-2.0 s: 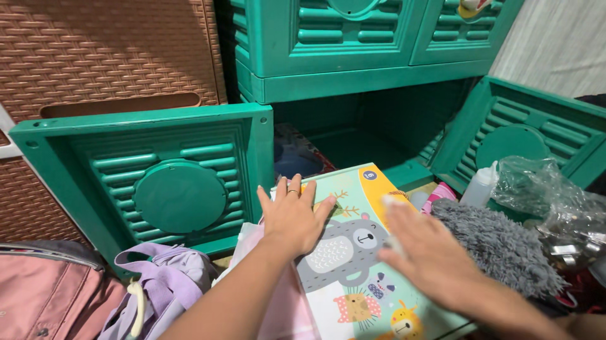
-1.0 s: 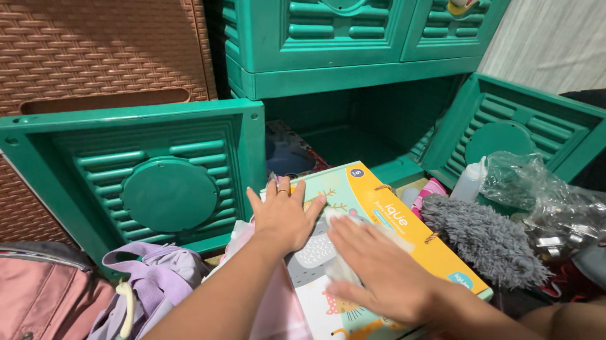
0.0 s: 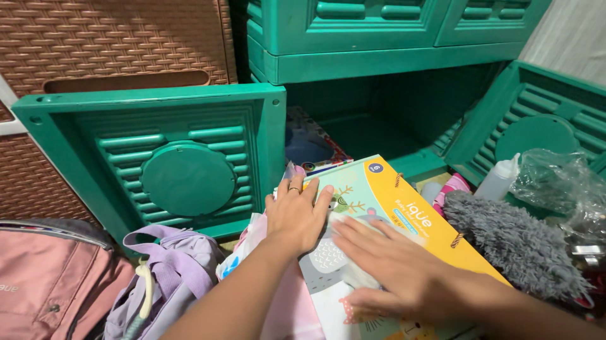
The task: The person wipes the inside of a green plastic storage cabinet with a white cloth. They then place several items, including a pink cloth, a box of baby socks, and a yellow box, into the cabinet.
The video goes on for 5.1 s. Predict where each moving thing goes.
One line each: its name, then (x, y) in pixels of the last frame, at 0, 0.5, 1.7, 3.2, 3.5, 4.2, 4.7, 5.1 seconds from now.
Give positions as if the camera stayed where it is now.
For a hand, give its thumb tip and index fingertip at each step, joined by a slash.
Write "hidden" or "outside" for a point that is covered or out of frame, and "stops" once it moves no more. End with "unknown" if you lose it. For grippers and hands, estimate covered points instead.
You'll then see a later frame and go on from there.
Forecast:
yellow and mint animal-print gift box: (379, 253) (371, 255) (386, 250) (389, 171) (386, 170) (384, 171) (396, 173) (385, 182)
crumpled white wet wipe: (352, 263) (347, 175) (445, 217) (401, 79) (487, 111) (485, 115) (383, 68) (478, 175)
left hand: (328, 192)/(314, 181) (284, 155)/(292, 160) (373, 162)/(356, 178) (334, 149)/(330, 93) (321, 159)/(316, 100) (316, 155)/(320, 103) (325, 154)/(331, 100) (298, 165)/(302, 118)
right hand: (354, 291)/(341, 230) (319, 208)/(328, 168) (439, 219)/(420, 218) (401, 86)/(400, 78) (456, 105)/(475, 117) (494, 130)/(479, 108) (400, 119)/(396, 74) (482, 169)/(466, 165)

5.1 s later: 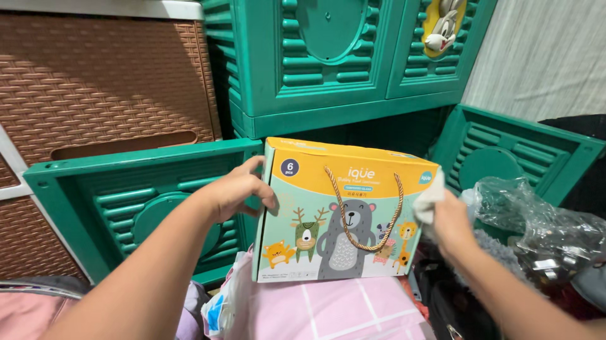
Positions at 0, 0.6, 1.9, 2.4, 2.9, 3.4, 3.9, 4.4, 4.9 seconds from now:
yellow and mint animal-print gift box: (345, 212) (342, 210) (369, 215) (343, 252) (321, 252) (317, 250) (315, 248) (323, 249) (333, 244)
crumpled white wet wipe: (429, 200) (434, 169) (431, 210) (333, 239) (418, 257) (299, 210) (381, 226) (375, 222) hidden
left hand: (269, 202)/(274, 163) (268, 204)/(274, 165) (297, 211)/(308, 154) (268, 226)/(270, 209) (284, 230)/(251, 220) (269, 216)/(242, 221) (279, 224)/(249, 217) (291, 237)/(261, 219) (298, 231)/(264, 217)
right hand: (431, 195)/(420, 193) (441, 164)/(437, 168) (434, 210)/(420, 210) (323, 265)/(316, 249) (396, 266)/(391, 235) (290, 232)/(294, 215) (358, 241)/(360, 217) (378, 196)/(376, 208) (389, 198)/(394, 206)

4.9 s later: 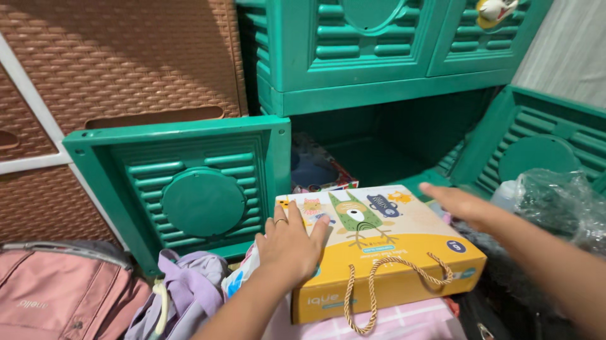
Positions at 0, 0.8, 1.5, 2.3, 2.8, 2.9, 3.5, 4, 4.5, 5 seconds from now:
yellow and mint animal-print gift box: (377, 246) (387, 301) stops
Mitu baby wipes pack: hidden hidden outside (302, 100) (339, 136) (339, 140) (349, 169) (348, 173) (308, 170) (333, 179)
left hand: (326, 220)/(289, 202) (275, 124)/(255, 116) outside (269, 123)/(288, 87) (312, 159)/(313, 147) (312, 163)/(314, 149) (309, 151)/(327, 147) (342, 122)/(362, 148) (287, 114)/(308, 124) (323, 127)/(329, 160)
right hand: (424, 188)/(426, 195) (361, 171)/(367, 151) (332, 74)/(334, 64) (355, 113)/(372, 86) (357, 144)/(392, 104) (361, 140)/(390, 112) (387, 137)/(388, 133) (360, 139)/(361, 128) (351, 195)/(355, 184) (344, 166)/(351, 170)

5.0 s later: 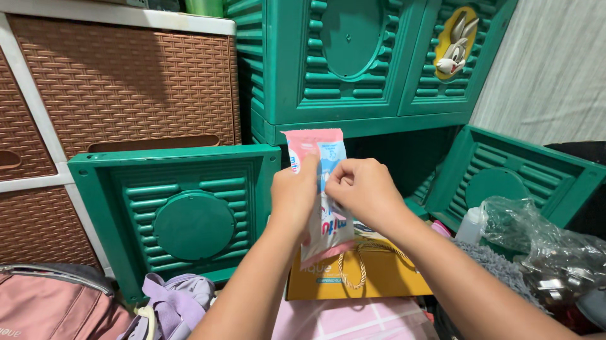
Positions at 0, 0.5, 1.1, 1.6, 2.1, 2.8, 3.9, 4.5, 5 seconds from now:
yellow and mint animal-print gift box: (358, 266) (358, 266) (358, 266) (358, 266) (358, 266) (358, 266) (358, 266) (328, 243) (326, 232)
Mitu baby wipes pack: (320, 196) (320, 199) (317, 206) (305, 239) (262, 200) (213, 135) (224, 140) (222, 66) (194, 6)
fresh white wet wipe: hidden hidden (336, 148) (384, 102) (349, 197) (348, 187) (319, 232) (293, 230) (312, 202)
left hand: (313, 154)/(316, 182) (310, 158)/(310, 177) (312, 162)/(315, 169) (309, 199)/(308, 195) (252, 163)/(257, 164) (234, 110)/(227, 118) (206, 145)/(215, 132) (186, 59)/(193, 52) (195, 17)/(171, 2)
right hand: (329, 185)/(335, 189) (333, 169)/(338, 178) (355, 111)/(373, 126) (450, 26)/(461, 46) (377, 144)/(368, 147) (378, 149)/(364, 148) (325, 236)/(326, 235) (297, 234)/(297, 232) (315, 193)/(308, 197)

